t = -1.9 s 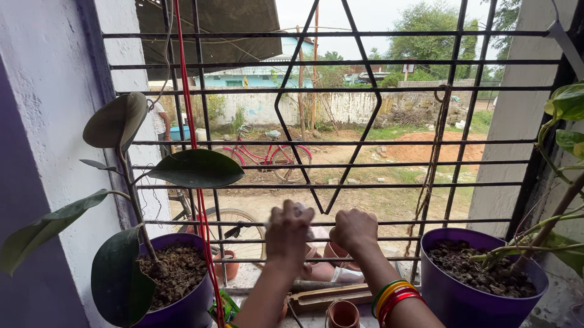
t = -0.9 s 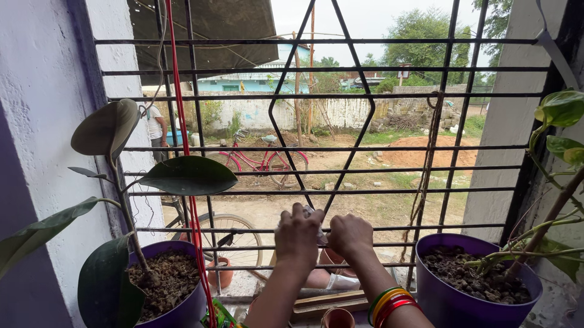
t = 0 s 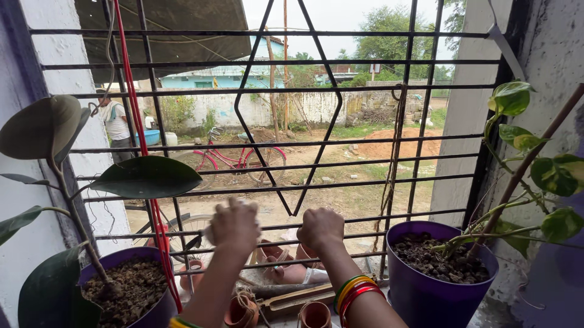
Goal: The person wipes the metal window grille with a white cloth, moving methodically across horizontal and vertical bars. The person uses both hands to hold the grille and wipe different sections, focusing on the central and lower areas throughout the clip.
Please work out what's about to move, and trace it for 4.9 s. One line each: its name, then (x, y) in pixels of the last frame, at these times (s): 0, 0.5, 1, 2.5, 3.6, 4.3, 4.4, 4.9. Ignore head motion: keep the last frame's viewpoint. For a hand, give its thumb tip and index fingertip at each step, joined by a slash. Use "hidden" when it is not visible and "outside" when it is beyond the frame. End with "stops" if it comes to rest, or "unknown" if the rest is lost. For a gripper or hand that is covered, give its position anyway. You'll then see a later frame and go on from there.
white cloth: (233, 220) (223, 218) (211, 221) (222, 223) (217, 223) (282, 220) (278, 221) (284, 223)
left hand: (255, 229)/(251, 216) (244, 230)/(242, 216) (239, 230)/(237, 219) (230, 233)/(221, 219) (227, 229)/(218, 217) (269, 232)/(271, 221) (271, 235)/(270, 221) (278, 234)/(278, 220)

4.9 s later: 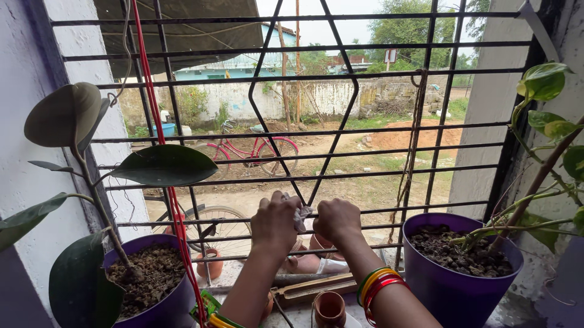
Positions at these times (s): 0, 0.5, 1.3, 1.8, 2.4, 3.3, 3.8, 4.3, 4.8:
white cloth: (297, 213) (299, 212) (237, 213) (240, 213) (299, 217) (362, 211) (360, 210) (371, 210) (363, 209)
left hand: (292, 223)/(292, 209) (286, 222)/(287, 210) (242, 222)/(236, 211) (244, 220)/(239, 213) (307, 230)/(303, 217) (289, 222)/(274, 230) (288, 219)/(274, 228) stops
right hand: (324, 218)/(325, 221) (324, 217)/(325, 224) (323, 218)/(326, 224) (324, 219)/(326, 224) (297, 240)/(308, 198) (355, 220)/(352, 211) (357, 220)/(353, 209) (364, 216)/(364, 214) (361, 217)/(361, 215)

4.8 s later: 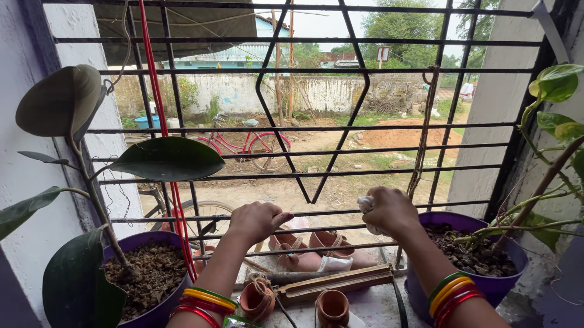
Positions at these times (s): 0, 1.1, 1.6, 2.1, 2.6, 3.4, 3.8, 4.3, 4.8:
white cloth: (368, 207) (343, 211) (343, 210) (371, 204) (359, 207) (342, 205) (318, 212) (337, 202) (382, 133)
left hand: (291, 216)/(280, 223) (292, 216)/(281, 224) (290, 215)/(280, 223) (291, 216)/(280, 224) (292, 216)/(282, 224) (292, 214)/(280, 221) (293, 214)/(280, 222) (323, 192)/(322, 179) (344, 156)/(326, 91)
right hand: (366, 215)/(365, 213) (346, 222)/(342, 211) (343, 218)/(343, 212) (359, 217)/(363, 208) (350, 213)/(358, 213) (347, 213)/(351, 211) (329, 223)/(327, 211) (341, 205)/(344, 193) (365, 144)/(381, 118)

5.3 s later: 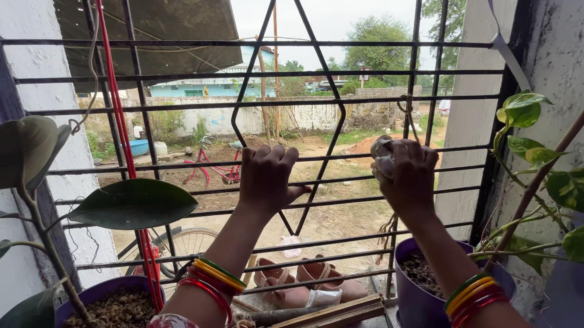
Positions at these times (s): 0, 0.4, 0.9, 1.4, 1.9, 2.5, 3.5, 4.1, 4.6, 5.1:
white cloth: (385, 157) (367, 162) (370, 161) (331, 170) (321, 189) (360, 155) (383, 160) (381, 157) (384, 156) (386, 159)
left hand: (308, 191)/(291, 161) (310, 197)/(288, 175) (315, 193)/(288, 175) (339, 176)/(323, 133) (319, 155)/(334, 167) (312, 209)/(300, 146) (308, 211)/(293, 162) stops
right hand: (373, 168)/(385, 147) (359, 169)/(369, 152) (364, 168)/(367, 150) (342, 167)/(345, 144) (305, 204)/(309, 157) (351, 163)/(351, 151) (374, 168)/(378, 154) (371, 159)/(377, 148) (374, 163)/(372, 154) (377, 163)/(379, 152)

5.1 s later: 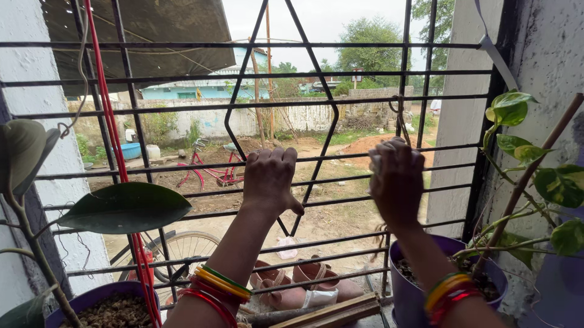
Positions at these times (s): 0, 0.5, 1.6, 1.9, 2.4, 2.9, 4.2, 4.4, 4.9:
white cloth: (383, 158) (374, 180) (350, 198) (374, 197) (367, 197) (356, 201) (339, 80) (351, 54) (343, 90)
left hand: (303, 212)/(287, 163) (303, 212)/(287, 162) (303, 211)/(289, 161) (302, 211)/(287, 161) (304, 211)/(288, 160) (303, 212)/(288, 162) (293, 112)/(267, 40) (289, 107)/(267, 40) (284, 102)/(268, 42)
right hand: (374, 162)/(376, 150) (368, 184)/(372, 168) (338, 207)/(339, 190) (356, 201)/(354, 194) (359, 207)/(350, 195) (350, 212)/(350, 191) (332, 95)/(328, 70) (343, 68)/(345, 48) (333, 91)/(335, 73)

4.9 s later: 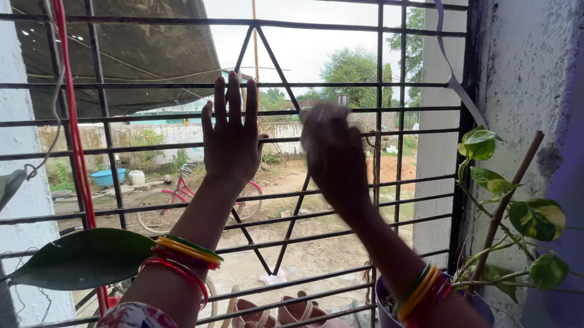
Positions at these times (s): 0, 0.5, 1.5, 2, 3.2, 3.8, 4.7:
white cloth: (323, 124) (316, 132) (320, 122) (273, 78) (206, 112) (213, 114) (205, 68)
left hand: (267, 134)/(250, 79) (264, 133)/(248, 79) (256, 141)/(248, 77) (194, 155)/(159, 68) (163, 139)/(160, 72) stops
right hand: (313, 125)/(315, 108) (313, 147)/(312, 126) (311, 128)/(305, 107) (266, 107)/(251, 79) (196, 138)/(184, 125) (201, 139)/(191, 131) (190, 87)/(171, 62)

